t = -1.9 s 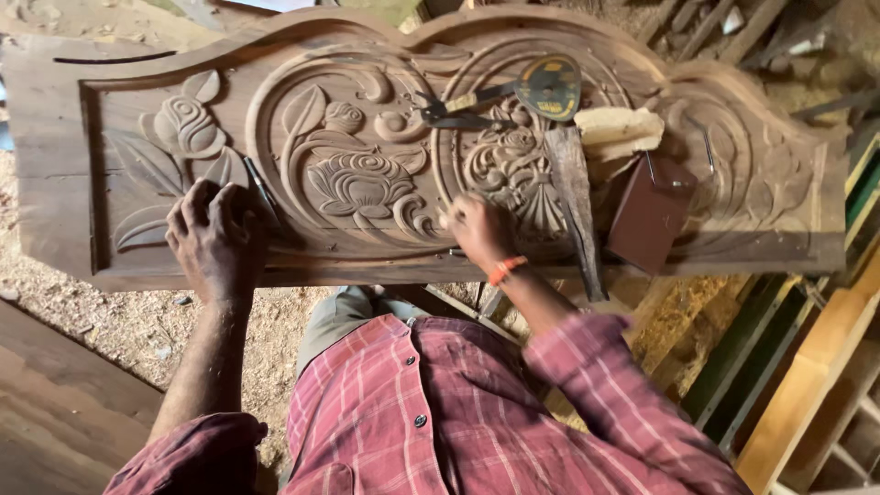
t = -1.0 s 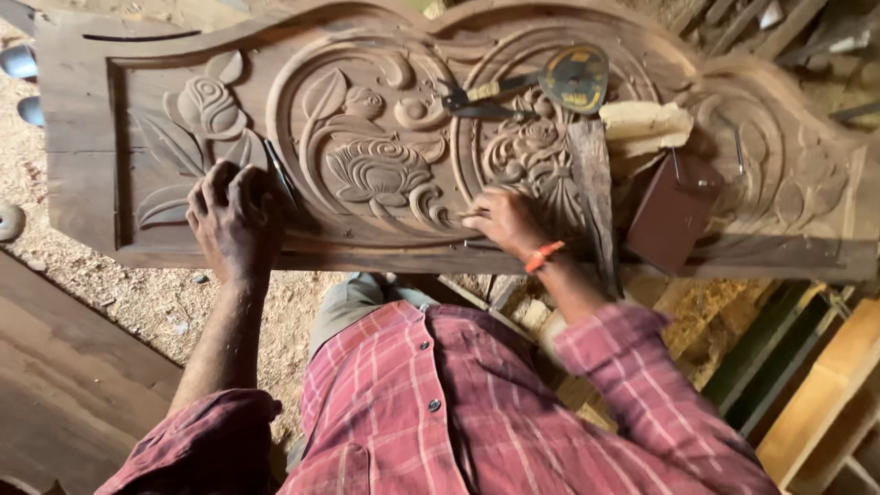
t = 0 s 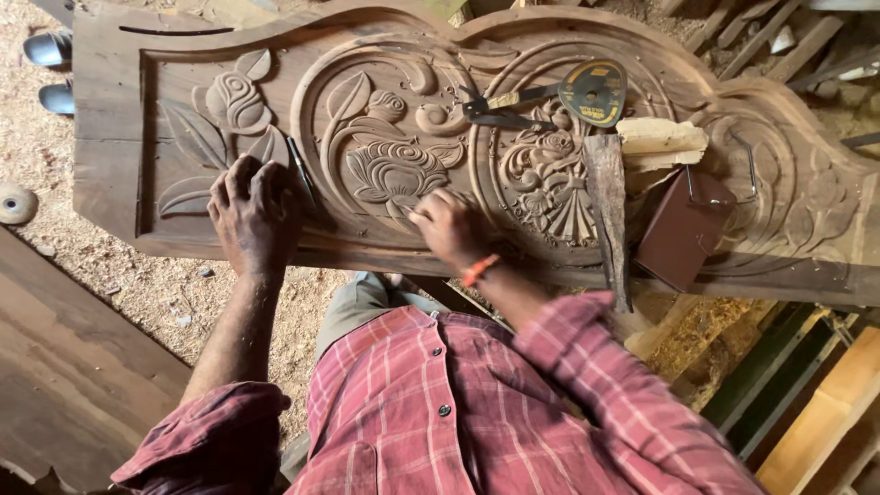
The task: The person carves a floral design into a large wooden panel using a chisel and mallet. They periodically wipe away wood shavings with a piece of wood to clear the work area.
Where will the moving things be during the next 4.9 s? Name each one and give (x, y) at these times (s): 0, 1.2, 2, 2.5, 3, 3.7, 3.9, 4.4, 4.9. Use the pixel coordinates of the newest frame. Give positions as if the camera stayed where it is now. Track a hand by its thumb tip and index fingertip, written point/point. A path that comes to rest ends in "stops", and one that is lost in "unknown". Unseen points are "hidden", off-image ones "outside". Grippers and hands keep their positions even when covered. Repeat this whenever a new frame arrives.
small piece of sandpaper: (411, 214) hidden hidden hidden hidden hidden hidden (420, 151) (440, 149)
left hand: (286, 193)/(271, 165) (290, 192)/(274, 164) (284, 180)/(268, 153) stops
right hand: (410, 212)/(422, 213) (408, 229)/(418, 229) (417, 231)/(411, 218) (416, 215)/(390, 201) (405, 214)/(384, 200) (405, 215)/(389, 202) (419, 221)/(398, 209) (435, 177)/(419, 155) (430, 165)/(421, 149)

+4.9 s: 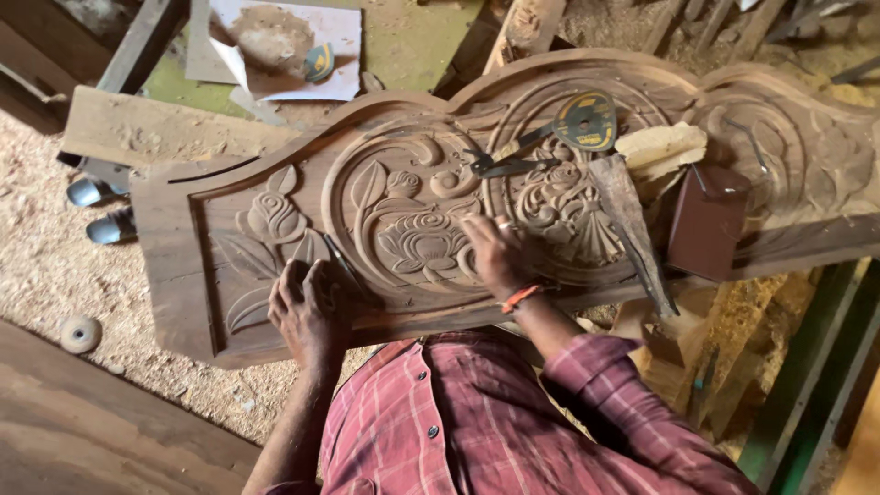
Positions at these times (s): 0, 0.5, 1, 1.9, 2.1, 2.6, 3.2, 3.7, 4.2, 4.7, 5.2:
small piece of sandpaper: (467, 216) hidden hidden hidden (462, 209) (440, 238) (455, 228) (418, 232) (381, 235) (397, 227) (444, 228)
right hand: (463, 232)/(451, 220) (459, 232)/(444, 214) (433, 239)/(419, 220) (468, 216)/(455, 205) (477, 223)/(465, 210) (466, 242)/(453, 235) (462, 245)/(447, 230) (434, 246)/(417, 231) (410, 251)/(387, 240) (417, 235)/(394, 228) (457, 239)/(442, 230)

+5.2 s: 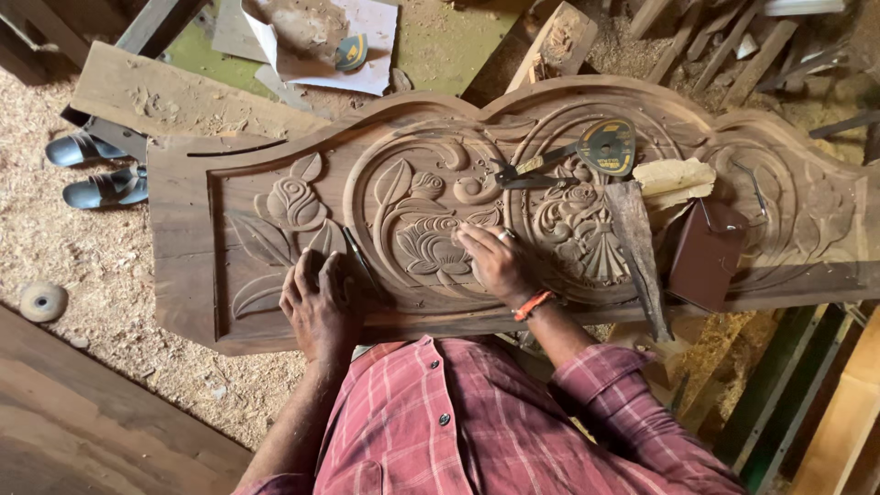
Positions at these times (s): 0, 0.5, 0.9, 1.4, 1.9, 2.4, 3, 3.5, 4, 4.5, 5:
small piece of sandpaper: (459, 234) (454, 261) (451, 266) hidden hidden hidden hidden (496, 253) (473, 267) stops
right hand: (470, 247)/(458, 236) (463, 267)/(446, 251) (455, 271)/(444, 256) (440, 281)/(430, 264) (432, 274)/(415, 261) (499, 260)/(488, 251) (508, 263)/(498, 267) (497, 259)/(490, 261) (488, 271)/(481, 266) stops

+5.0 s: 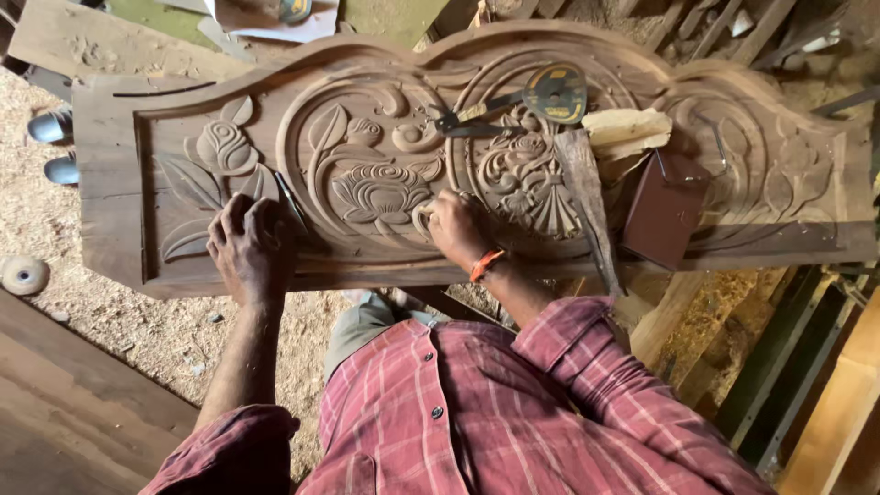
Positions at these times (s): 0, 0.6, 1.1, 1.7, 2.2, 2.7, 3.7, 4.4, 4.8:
wooden mallet stick: (586, 205) (586, 205) (586, 205) (586, 205) (586, 205) (586, 205) (571, 204) (608, 253) (657, 325)
thin metal chisel: (290, 201) (290, 201) (290, 201) (290, 201) (290, 201) (290, 201) (289, 211) (524, 213) (523, 216)
small piece of sandpaper: (425, 213) hidden hidden hidden (460, 247) (445, 248) (446, 135) stops
left hand: (277, 221)/(263, 204) (278, 221)/(264, 201) (277, 219)/(260, 201) (274, 218)/(262, 202) (280, 216)/(265, 200) (278, 222)/(263, 199) (299, 209)/(273, 214) (519, 210)/(526, 213) (513, 211)/(527, 211)
right hand: (436, 210)/(426, 209) (440, 207)/(436, 218) (450, 219)/(437, 234) (467, 218)/(462, 231) (468, 229)/(464, 241) (449, 246)/(449, 247) (557, 221)/(587, 195) (576, 318)/(581, 312) (576, 350)/(597, 339)

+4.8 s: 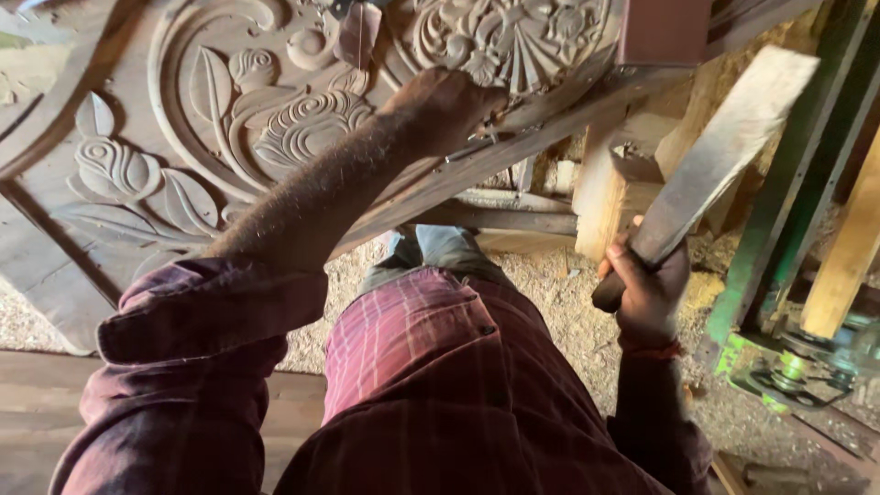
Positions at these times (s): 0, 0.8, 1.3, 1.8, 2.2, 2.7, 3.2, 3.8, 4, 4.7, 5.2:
wooden mallet stick: (708, 172) (609, 119) (547, 108) (578, 111) (578, 117) (614, 128) (549, 128) (614, 128) (542, 140) (543, 148) (617, 147)
thin metal chisel: (498, 106) (496, 112) (495, 116) (495, 120) (499, 125) (500, 124) (495, 128) (498, 134) (490, 142) (487, 146) (491, 105)
left hand: (483, 105)/(500, 97) (471, 107)/(484, 106) (472, 114)/(493, 108) (474, 119)/(493, 106) (476, 121)/(488, 115) (473, 121)/(485, 120) (469, 128)/(490, 123) (479, 127)/(489, 122) (473, 130)/(492, 128) (459, 137)/(485, 133) (472, 104)/(481, 100)
right hand: (615, 248)/(636, 224) (567, 198)/(603, 155) (553, 186)/(595, 135) (557, 187)/(603, 136) (555, 190)/(608, 135) (573, 190)/(631, 145) (554, 195)/(604, 150) (565, 201)/(619, 163) (547, 207)/(589, 162) (526, 226)/(572, 179) (561, 215)/(585, 201)

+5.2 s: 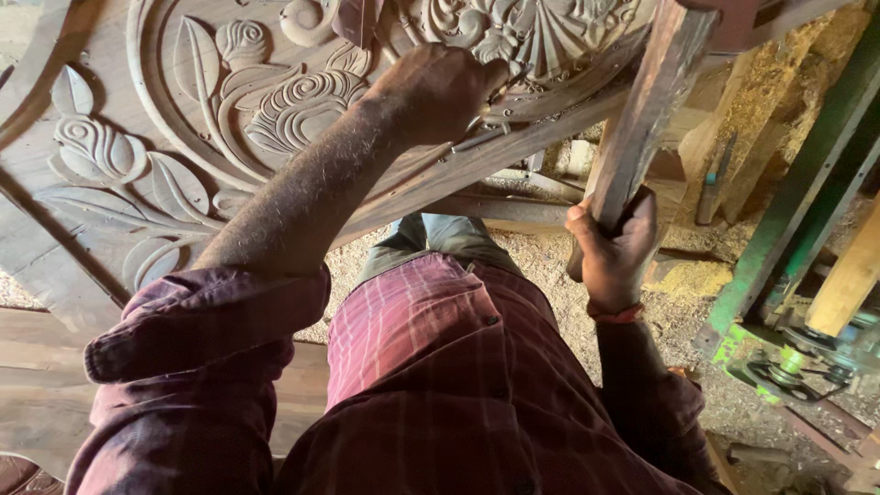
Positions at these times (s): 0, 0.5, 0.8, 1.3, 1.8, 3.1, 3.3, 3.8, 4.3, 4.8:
wooden mallet stick: (643, 135) (628, 132) (623, 132) (589, 98) (633, 99) (580, 94) (626, 103) (645, 118) (624, 113) (615, 103)
thin metal chisel: (503, 85) (514, 83) (517, 85) (520, 91) (516, 85) (512, 100) (515, 100) (495, 97) (496, 103) (503, 106)
left hand: (482, 83)/(493, 79) (476, 82)/(503, 68) (479, 87)/(509, 72) (492, 89)/(518, 77) (478, 92)/(506, 79) (474, 97)/(499, 87) (476, 99)/(494, 94) (483, 83)/(491, 76) (481, 94)/(487, 91) (483, 98)/(489, 98)
right hand: (577, 210)/(604, 194) (568, 211)/(595, 195) (566, 210)/(594, 195) (571, 181)/(594, 153) (583, 166)/(623, 118) (566, 179)/(616, 119) (580, 176)/(634, 118) (592, 181)/(649, 123) (576, 186)/(640, 129) (567, 179)/(628, 128)

